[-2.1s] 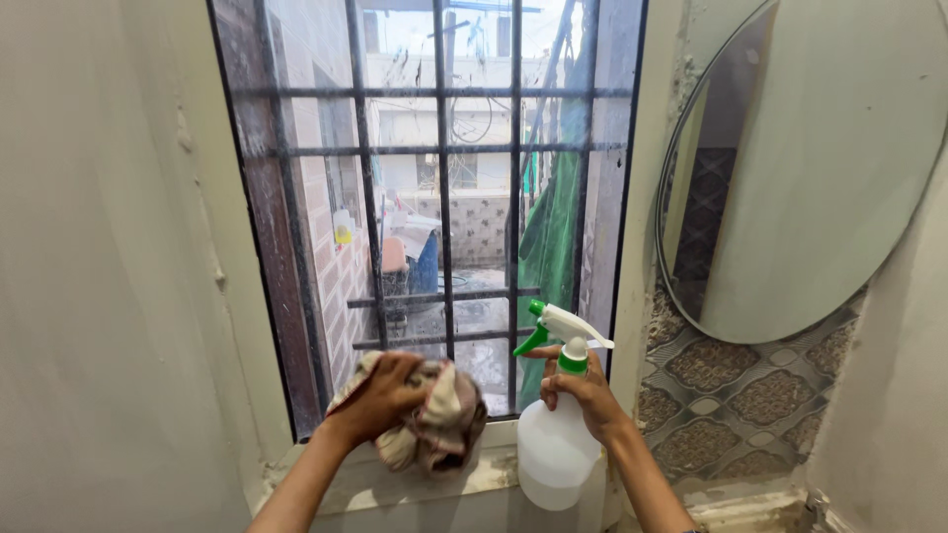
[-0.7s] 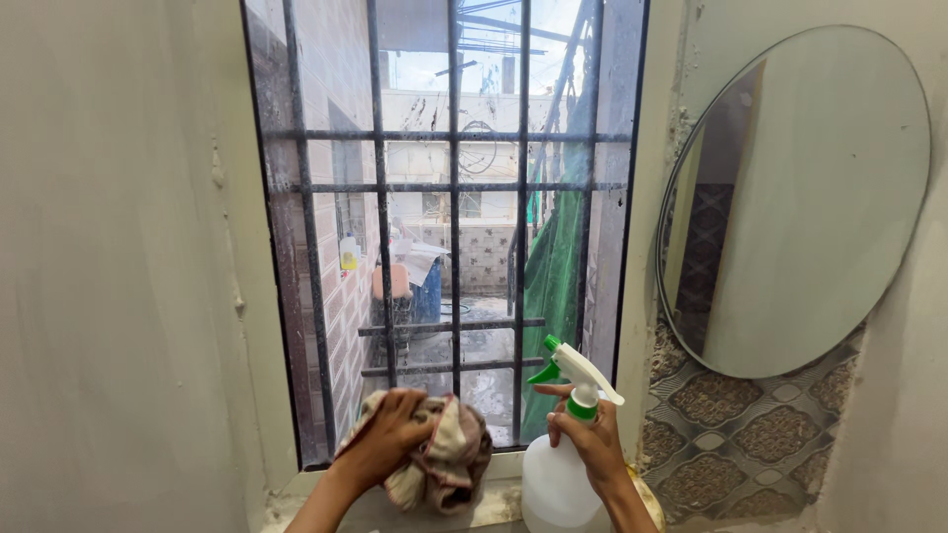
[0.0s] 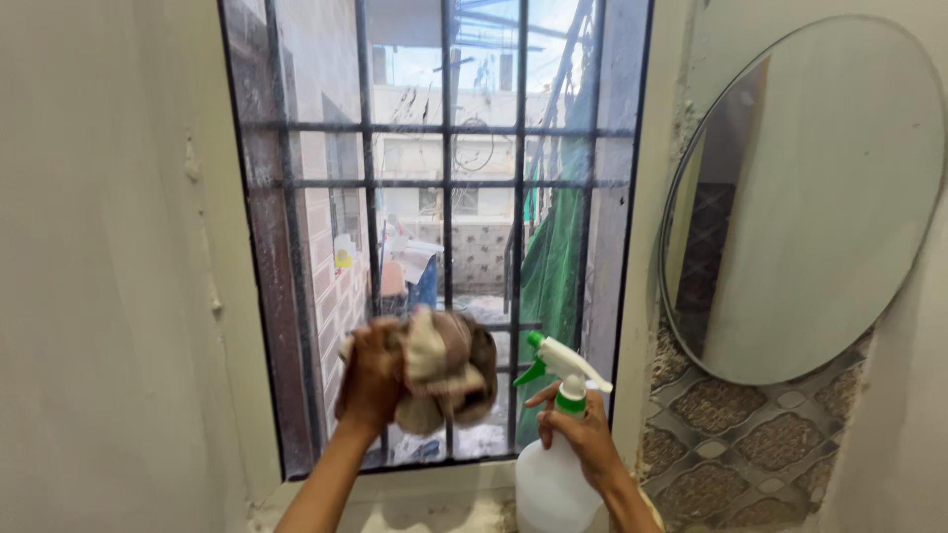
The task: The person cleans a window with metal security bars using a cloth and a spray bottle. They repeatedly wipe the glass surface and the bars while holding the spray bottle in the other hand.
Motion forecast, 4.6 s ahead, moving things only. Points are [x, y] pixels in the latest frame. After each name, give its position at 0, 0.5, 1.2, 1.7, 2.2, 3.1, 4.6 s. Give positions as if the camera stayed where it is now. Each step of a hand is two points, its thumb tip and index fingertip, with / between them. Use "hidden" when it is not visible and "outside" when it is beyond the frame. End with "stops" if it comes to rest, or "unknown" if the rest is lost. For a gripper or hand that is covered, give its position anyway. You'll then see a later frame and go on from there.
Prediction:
beige and brown cloth: [432, 370] [397, 430] [420, 417] [387, 371] [423, 370] [415, 282] [446, 416]
left hand: [412, 364]/[416, 341] [403, 397]/[435, 406] [402, 413]/[412, 388] [386, 339]/[407, 344] [398, 359]/[400, 351] [388, 285]/[382, 261] [436, 409]/[449, 394]

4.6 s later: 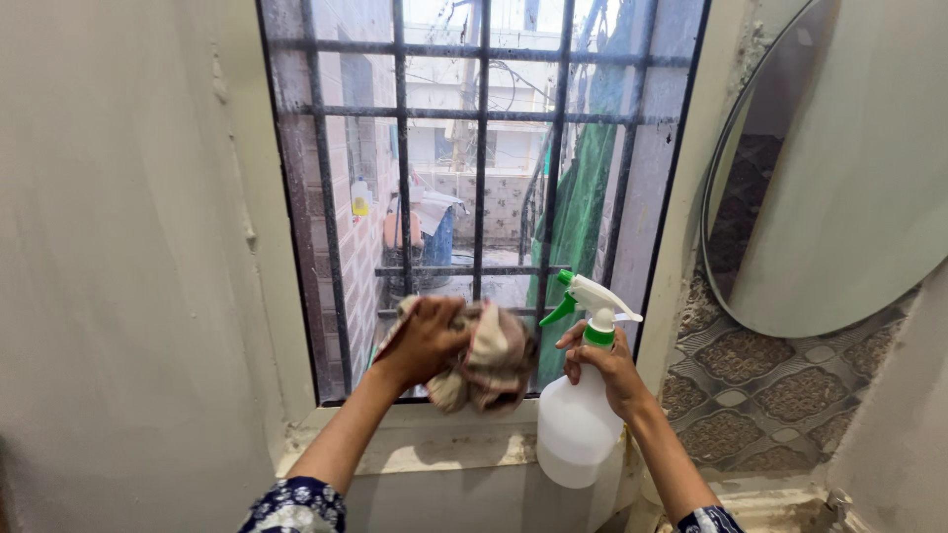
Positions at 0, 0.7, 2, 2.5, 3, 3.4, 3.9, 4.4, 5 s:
beige and brown cloth: [471, 355] [431, 240] [402, 364] [392, 215] [443, 373] [420, 294] [460, 360] [400, 307] [483, 337]
left hand: [461, 349]/[475, 334] [411, 247]/[393, 219] [388, 354]/[388, 336] [383, 199]/[382, 189] [432, 361]/[435, 349] [427, 282]/[441, 281] [438, 347]/[447, 330] [402, 287]/[416, 286] [473, 330]/[488, 314]

